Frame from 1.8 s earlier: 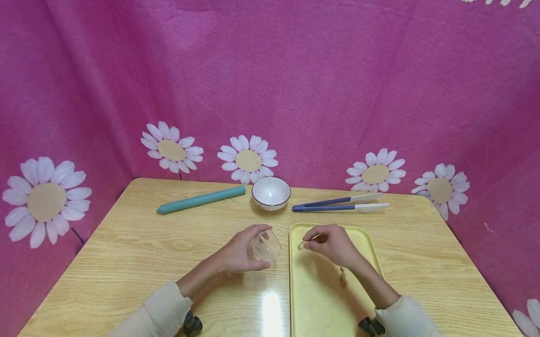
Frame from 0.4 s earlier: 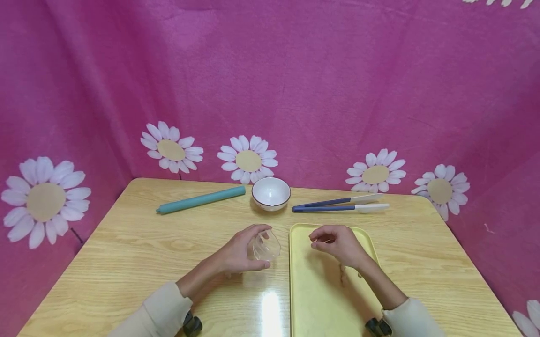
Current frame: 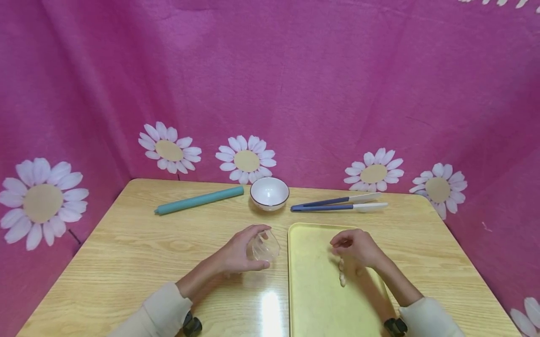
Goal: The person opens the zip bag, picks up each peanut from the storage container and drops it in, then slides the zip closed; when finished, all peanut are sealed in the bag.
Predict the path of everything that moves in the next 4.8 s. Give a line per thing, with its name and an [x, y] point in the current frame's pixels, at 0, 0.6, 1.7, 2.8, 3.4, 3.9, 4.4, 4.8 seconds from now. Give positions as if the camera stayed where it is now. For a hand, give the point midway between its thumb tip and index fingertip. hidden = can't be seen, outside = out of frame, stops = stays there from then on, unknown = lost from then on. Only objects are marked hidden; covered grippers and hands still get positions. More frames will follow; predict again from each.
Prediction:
peanut in shell: [341, 266] [341, 267] [300, 239] hidden hidden hidden hidden hidden
peanut in shell: [342, 279] [342, 279] [342, 279] [342, 279] [342, 279] [341, 281] [340, 281] [318, 260]
right hand: [333, 244] [338, 256] [306, 234] [304, 244] [335, 263] [338, 271] [339, 272] [321, 252]

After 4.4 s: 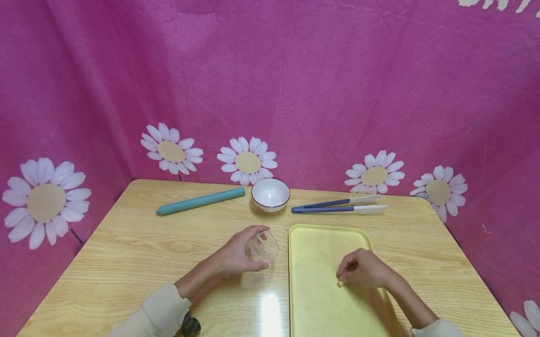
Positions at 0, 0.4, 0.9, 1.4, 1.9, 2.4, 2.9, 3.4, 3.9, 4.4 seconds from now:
peanut in shell: [341, 283] [318, 261] [282, 245] hidden hidden hidden hidden hidden hidden hidden
peanut in shell: [360, 273] [360, 273] [360, 273] [360, 273] [360, 273] [360, 273] [360, 274] [358, 274] [331, 254] [292, 242]
right hand: [339, 273] [322, 253] [288, 240] [280, 240] [310, 241] [340, 251] [354, 264] [355, 266] [335, 248] [297, 238]

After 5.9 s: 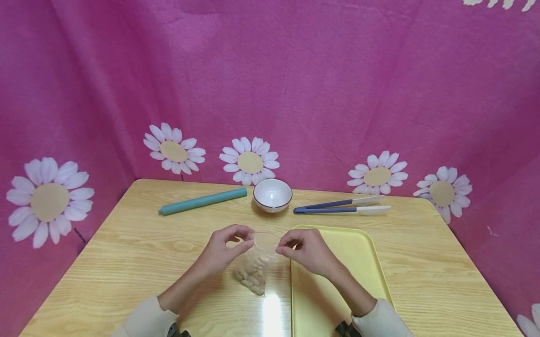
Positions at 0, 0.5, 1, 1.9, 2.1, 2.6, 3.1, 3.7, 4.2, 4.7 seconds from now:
clear plastic zip bag: [256, 266] [259, 261] [261, 262] [261, 263] [261, 263] [260, 265] [261, 267] [261, 268] [260, 264] [257, 281]
left hand: [259, 233] [249, 235] [251, 237] [259, 237] [259, 239] [263, 241] [267, 243] [255, 243] [247, 243] [244, 248]
right hand: [280, 246] [282, 235] [282, 238] [276, 240] [273, 242] [269, 243] [268, 245] [278, 244] [285, 243] [286, 250]

